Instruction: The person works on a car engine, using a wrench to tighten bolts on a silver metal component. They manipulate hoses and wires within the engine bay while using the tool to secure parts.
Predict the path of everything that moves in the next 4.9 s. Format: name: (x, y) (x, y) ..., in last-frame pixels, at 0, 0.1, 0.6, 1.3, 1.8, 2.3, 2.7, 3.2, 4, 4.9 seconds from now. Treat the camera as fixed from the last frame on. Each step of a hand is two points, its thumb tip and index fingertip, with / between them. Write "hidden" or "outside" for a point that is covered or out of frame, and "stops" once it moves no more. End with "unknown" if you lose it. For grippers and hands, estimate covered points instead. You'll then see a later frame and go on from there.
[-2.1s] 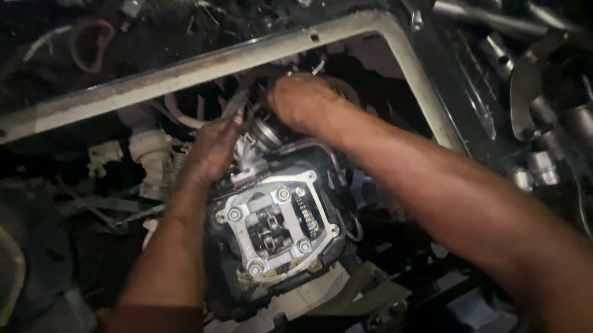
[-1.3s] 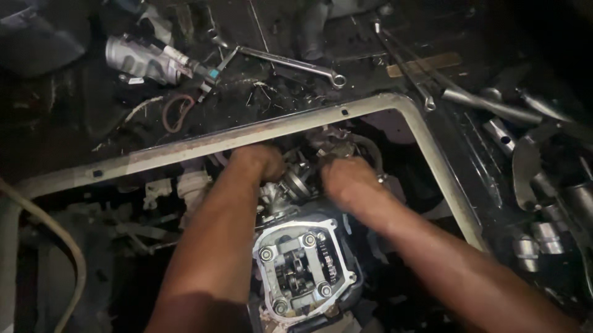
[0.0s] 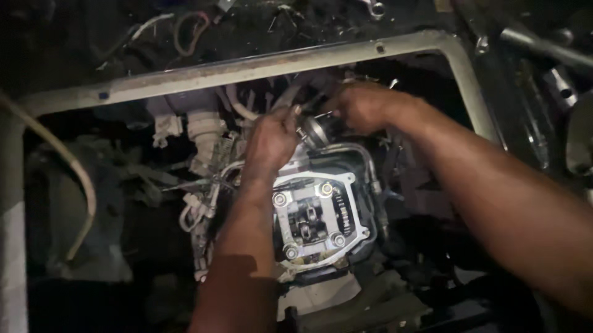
silver offset ring wrench: (352, 105) (345, 102) (343, 96) (352, 101) (343, 105) (342, 105) (342, 107) (355, 115) (353, 97) (348, 100)
right hand: (343, 124)/(328, 117) (345, 117)/(323, 113) (345, 116)/(319, 109) (368, 82)/(369, 77) (356, 99)/(349, 94) (349, 94)/(344, 93) (374, 83)/(361, 82) (378, 84)/(368, 92) (382, 69)/(383, 67) (369, 79)/(381, 68)

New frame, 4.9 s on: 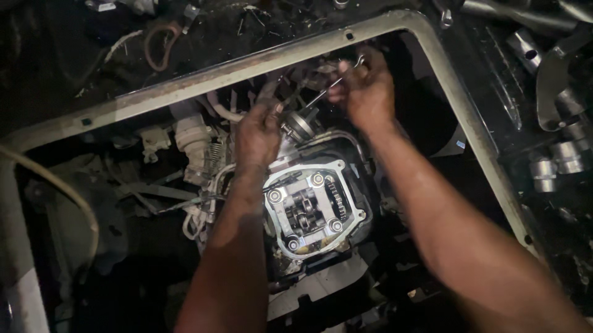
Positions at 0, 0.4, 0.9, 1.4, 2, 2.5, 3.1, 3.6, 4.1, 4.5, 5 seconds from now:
silver offset ring wrench: (327, 91) (321, 90) (326, 94) (309, 87) (321, 97) (314, 84) (308, 88) (325, 97) (324, 92) (318, 85) (323, 95)
left hand: (278, 111)/(279, 105) (274, 108)/(274, 86) (272, 106)/(273, 89) (272, 106)/(271, 92) (270, 108)/(270, 98) (271, 106)/(269, 89) (271, 105)/(272, 89) (274, 105)/(272, 87) (273, 104)/(275, 95) (273, 104)/(269, 85) (272, 104)/(274, 93)
right hand: (345, 67)/(355, 54) (330, 76)/(336, 71) (342, 79)/(334, 80) (319, 69)/(326, 58) (336, 76)/(329, 79) (324, 62)/(330, 45) (318, 67)/(325, 64) (336, 76)/(328, 77) (340, 70)/(332, 71) (323, 67)/(318, 74) (332, 75)/(320, 74)

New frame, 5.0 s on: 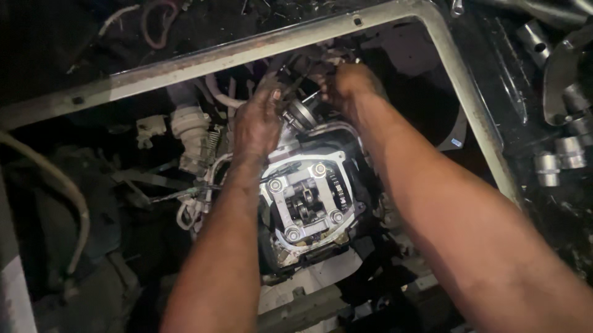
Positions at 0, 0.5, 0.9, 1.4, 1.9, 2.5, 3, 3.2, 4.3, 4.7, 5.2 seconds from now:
silver offset ring wrench: (324, 88) (324, 87) (315, 74) (321, 78) (321, 86) (322, 87) (328, 80) (324, 85) (327, 85) (317, 69) (322, 77)
right hand: (335, 68)/(323, 66) (340, 64)/(329, 68) (322, 56)/(325, 55) (330, 59)/(321, 67) (330, 69)/(320, 70) (331, 65)/(320, 68) (342, 59)/(332, 63) (333, 65)/(322, 69) (342, 60)/(328, 68) (314, 53)/(317, 54) (321, 63)/(312, 65)

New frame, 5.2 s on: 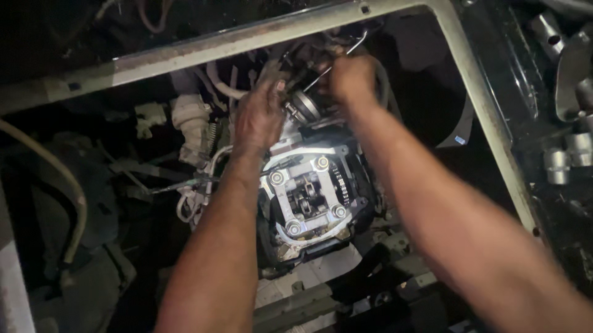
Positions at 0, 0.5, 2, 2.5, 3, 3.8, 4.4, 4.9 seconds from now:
right hand: (329, 54)/(319, 55) (342, 53)/(327, 64) (335, 53)/(330, 56) (343, 54)/(331, 61) (332, 44)/(328, 47) (341, 51)/(330, 55) (329, 70)/(323, 74) (340, 48)/(326, 54)

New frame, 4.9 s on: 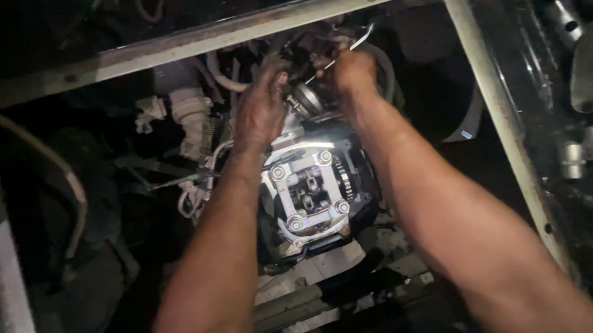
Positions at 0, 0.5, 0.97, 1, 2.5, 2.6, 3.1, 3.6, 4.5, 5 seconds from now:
silver offset ring wrench: (334, 62) (329, 58) (330, 70) (331, 72) (381, 77) (376, 75) (372, 75) (388, 60) (421, 49) (366, 41)
left hand: (283, 71)/(285, 63) (284, 74)/(286, 67) (282, 75)/(286, 66) (282, 74)/(285, 65) (280, 82)/(280, 81) (277, 82)/(276, 82) (272, 82)/(273, 78) (277, 104)/(287, 96) (262, 108)/(286, 95) (280, 103)/(297, 95)
right hand: (343, 41)/(329, 48) (325, 35)/(323, 42) (336, 54)/(327, 57) (334, 55)/(326, 59) (375, 77)/(372, 64) (377, 79)/(372, 60) (378, 81)/(372, 63) (388, 74)/(377, 65) (425, 30)/(417, 34) (374, 18)/(363, 23)

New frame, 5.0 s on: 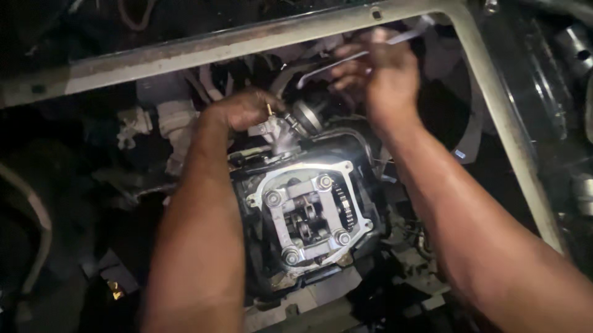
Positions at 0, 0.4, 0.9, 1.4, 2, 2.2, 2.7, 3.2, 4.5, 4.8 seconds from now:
silver offset ring wrench: (365, 53) (345, 65) (342, 81) (333, 85) (337, 78) (320, 74) (332, 88) (333, 80) (328, 67) (340, 81)
right hand: (375, 27)/(362, 33) (358, 39)/(338, 58) (348, 57)/(331, 69) (349, 64)/(340, 74) (348, 47)/(353, 48) (344, 40)/(340, 33) (353, 57)/(348, 59) (368, 44)/(356, 47) (355, 31)/(342, 36) (353, 61)/(351, 67)

